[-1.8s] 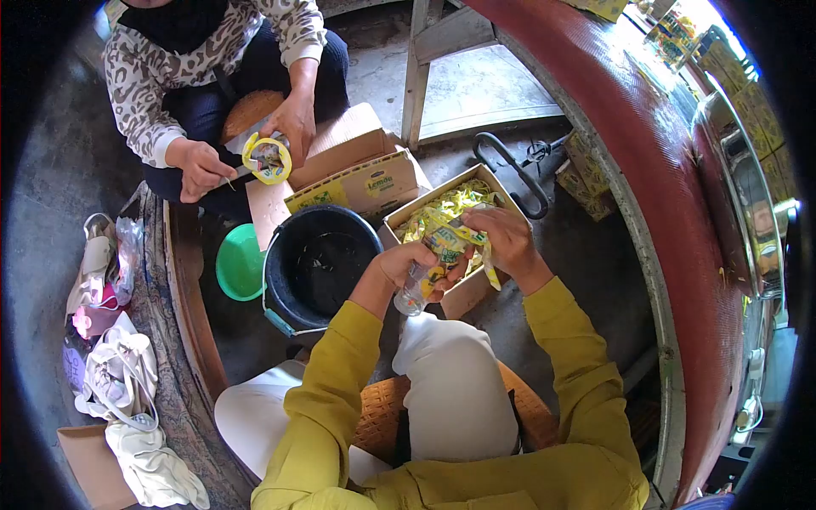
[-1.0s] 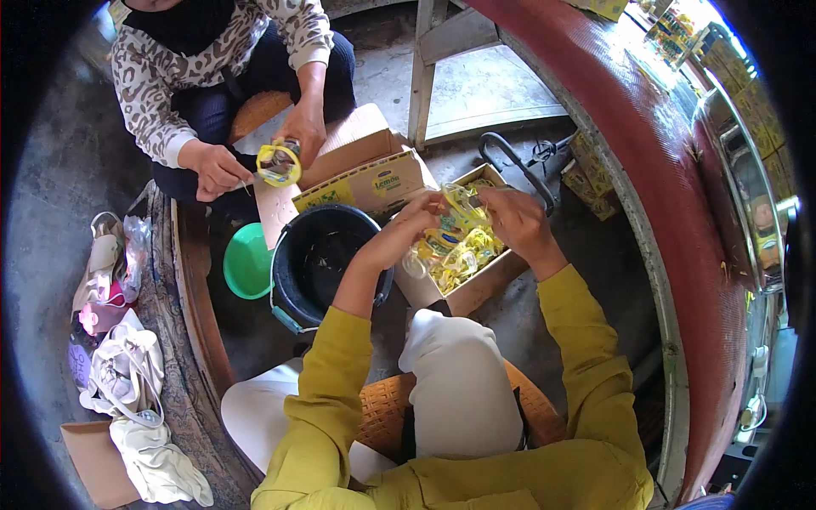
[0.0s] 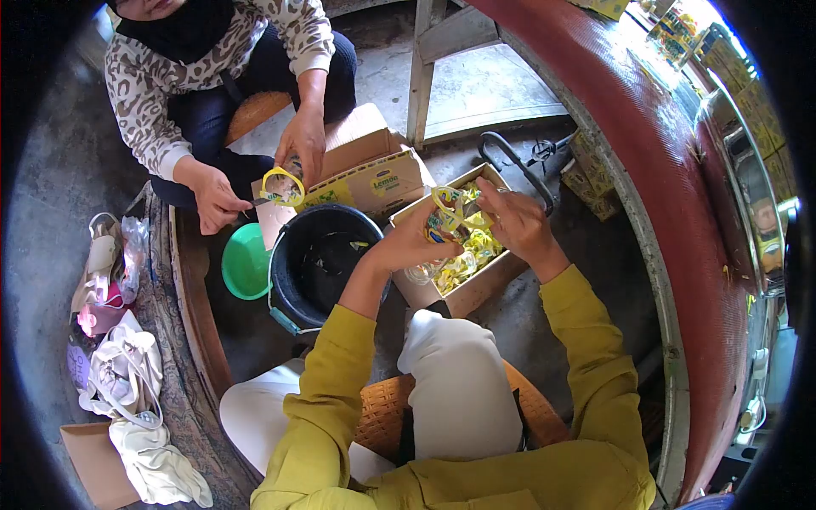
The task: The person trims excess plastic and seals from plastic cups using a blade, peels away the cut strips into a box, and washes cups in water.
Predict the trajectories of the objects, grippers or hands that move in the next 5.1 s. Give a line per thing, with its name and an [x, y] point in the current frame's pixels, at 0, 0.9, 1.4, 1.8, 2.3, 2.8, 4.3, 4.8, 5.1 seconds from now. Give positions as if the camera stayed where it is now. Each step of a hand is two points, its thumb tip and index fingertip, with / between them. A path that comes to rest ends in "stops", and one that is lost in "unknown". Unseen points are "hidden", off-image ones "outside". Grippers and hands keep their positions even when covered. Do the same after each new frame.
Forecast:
clear plastic cup with yellow rim: [437, 233] [433, 269] [427, 271] [423, 253] [427, 240] [434, 228] [444, 228] [319, 285] [196, 363]
small metal blade: [472, 208] [471, 191] [467, 188] [480, 187] [481, 187] [466, 215] [500, 173] [394, 186] [195, 273]
yellow printed seal film: [462, 200] [469, 192] [485, 192] [486, 178] hidden hidden hidden hidden hidden
left hand: [459, 251]/[456, 209] [439, 253]/[477, 246] [423, 249]/[467, 242] [423, 238]/[446, 222] [422, 222]/[445, 213] [447, 256]/[450, 208] [458, 242]/[464, 207] [320, 331]/[314, 253] [219, 403]/[187, 330]
right hand: [493, 209]/[480, 179] [481, 206]/[472, 194] [484, 195]/[478, 181] [491, 195]/[482, 174] [494, 201]/[487, 180] [496, 222]/[487, 212] [502, 189]/[505, 175] [402, 217]/[406, 192] [219, 293]/[209, 282]

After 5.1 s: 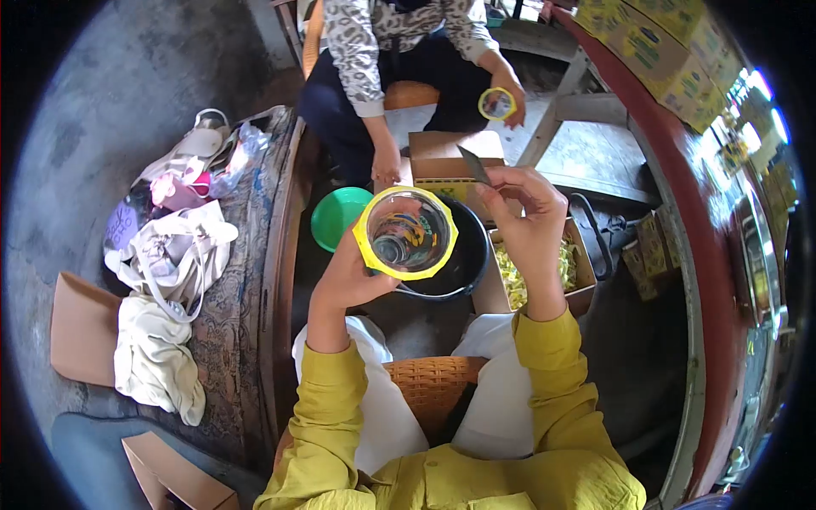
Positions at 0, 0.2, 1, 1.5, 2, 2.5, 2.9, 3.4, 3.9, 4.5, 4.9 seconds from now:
clear plastic cup with yellow rim: [405, 235] [382, 229] [383, 232] [385, 227] [384, 233] [390, 234] [402, 242] [405, 247] [411, 240] [402, 222] [403, 220]
small metal blade: [474, 166] [434, 181] [421, 204] [424, 206] [426, 211] [429, 211] [434, 207] [435, 207] [443, 202] [445, 206] [442, 212]
left hand: [411, 277]/[408, 206] [391, 272]/[380, 200] [422, 248]/[366, 205] [421, 246]/[376, 197] [420, 254]/[372, 203] [424, 259]/[378, 205] [432, 271]/[392, 206] [428, 284]/[410, 216] [436, 276]/[405, 203] [421, 254]/[395, 197] [429, 251]/[400, 198]
right hand: [485, 188]/[487, 176] [452, 195]/[452, 182] [428, 222]/[432, 210] [430, 221]/[434, 208] [430, 227]/[435, 217] [435, 227]/[437, 216] [439, 225]/[440, 213] [443, 225]/[444, 213] [451, 221]/[451, 206] [448, 223]/[450, 213] [442, 227]/[449, 218]

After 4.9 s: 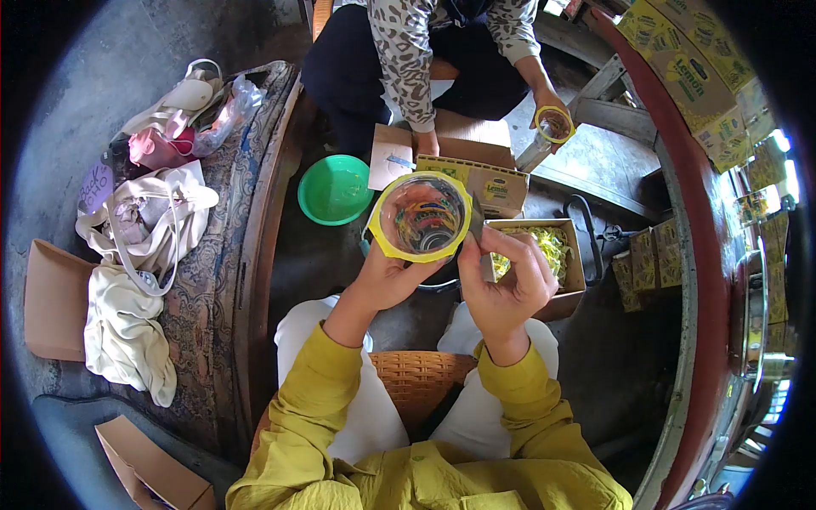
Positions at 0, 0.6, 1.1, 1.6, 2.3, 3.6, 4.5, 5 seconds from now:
clear plastic cup with yellow rim: [422, 218] [432, 227] [430, 228] [434, 239] [428, 231] [431, 215] [426, 214] [444, 225]
small metal blade: [476, 219] [487, 208] [485, 218] [488, 214] [482, 219] [484, 212] [480, 222] [500, 214]
left hand: [448, 258]/[421, 190] [458, 272]/[434, 199] [454, 271]/[432, 199] [455, 281]/[441, 210] [460, 271]/[438, 203] [449, 246]/[432, 186] [451, 249]/[427, 192] [461, 257]/[442, 196]
right hand: [472, 236]/[485, 230] [480, 228]/[494, 223] [479, 234]/[492, 229] [485, 231]/[497, 226] [480, 237]/[489, 231] [483, 235]/[493, 227] [478, 241]/[488, 237] [493, 229]/[506, 225]

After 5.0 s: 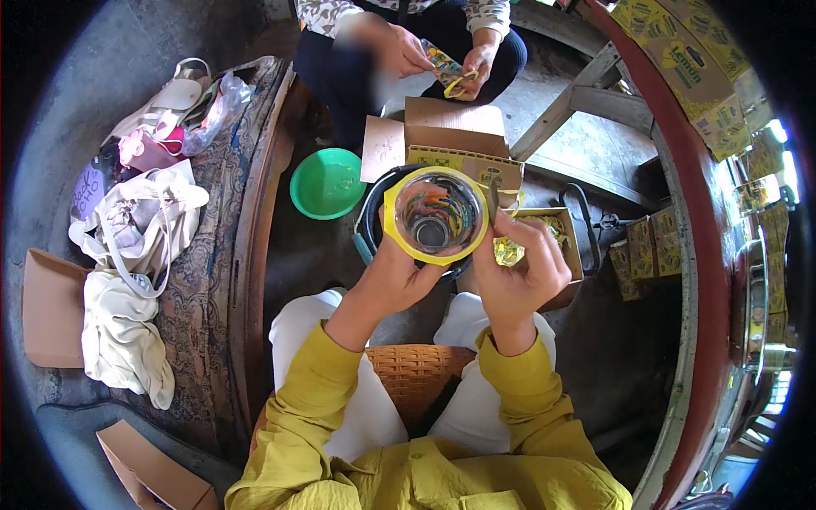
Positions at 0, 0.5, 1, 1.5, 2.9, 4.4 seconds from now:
clear plastic cup with yellow rim: [435, 215] [422, 207] [424, 224] [426, 229] [426, 221] [435, 234]
small metal blade: [492, 203] [483, 213] [483, 208] [487, 213] [482, 224] [490, 215]
left hand: [454, 248]/[432, 185] [448, 245]/[427, 185] [459, 260]/[429, 188] [461, 265]/[436, 196] [460, 266]/[431, 192] [452, 281]/[440, 203]
right hand: [486, 219]/[499, 215] [475, 230]/[488, 228] [480, 226]/[490, 223] [482, 229]/[494, 226] [477, 240]/[492, 238] [485, 231]/[498, 228]

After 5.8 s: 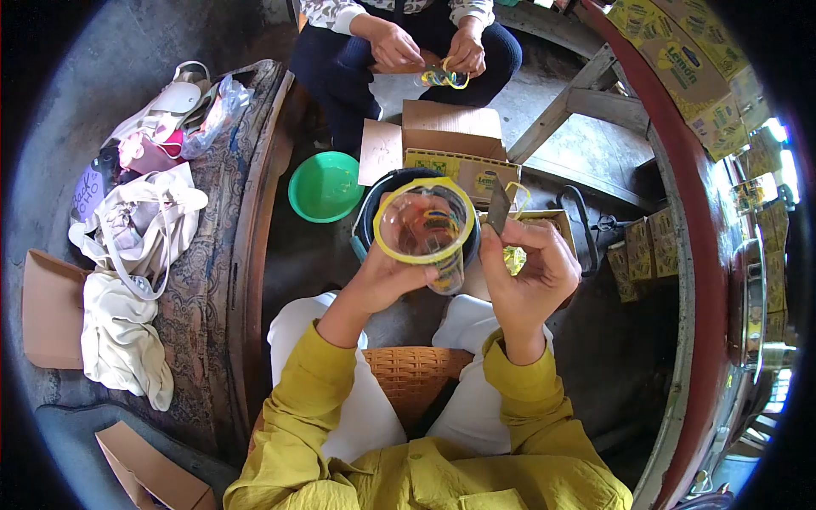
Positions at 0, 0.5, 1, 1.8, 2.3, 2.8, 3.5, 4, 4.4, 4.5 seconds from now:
clear plastic cup with yellow rim: [426, 228] [426, 219] [427, 219] [433, 230] [428, 227] [427, 230] [424, 237] [412, 226] stops
small metal blade: [497, 208] [482, 212] [482, 217] [487, 211] [489, 216] [481, 217] [475, 216] [469, 223] stops
right hand: [490, 230]/[504, 224] [479, 235]/[491, 230] [474, 235]/[488, 232] [480, 229]/[494, 227] [484, 234]/[496, 229] [477, 236]/[489, 232] [473, 234]/[486, 229] [468, 244]/[479, 239] stops

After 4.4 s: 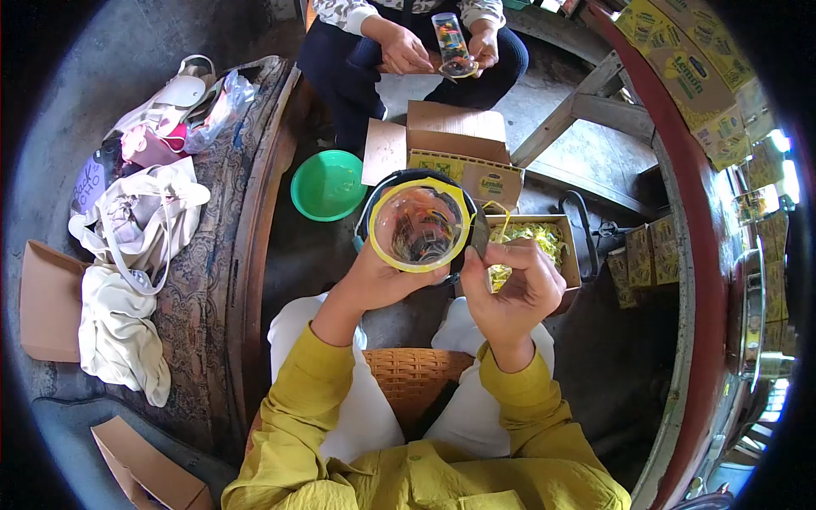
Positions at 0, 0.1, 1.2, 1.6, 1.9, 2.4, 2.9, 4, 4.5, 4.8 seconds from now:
clear plastic cup with yellow rim: [418, 226] [418, 225] [439, 238] [440, 241] [425, 228] [431, 230] [440, 241] [437, 241] [432, 249] [426, 253]
small metal blade: [479, 231] [479, 231] [495, 222] [502, 219] [491, 227] [485, 228] [495, 219] [489, 219] [481, 219] [473, 219]
left hand: [449, 274]/[428, 194] [449, 273]/[427, 193] [461, 288]/[447, 207] [451, 288]/[442, 208] [447, 273]/[428, 193] [458, 277]/[435, 198] [458, 290]/[450, 211] [450, 291]/[445, 209] [447, 303]/[446, 215] [442, 306]/[439, 218]
right hand: [473, 252]/[486, 251] [473, 252]/[487, 249] [484, 243]/[499, 240] [489, 243]/[506, 239] [480, 248]/[497, 246] [475, 244]/[489, 243] [484, 240]/[500, 236] [483, 240]/[495, 236] [479, 238]/[491, 230] [476, 242]/[483, 236]

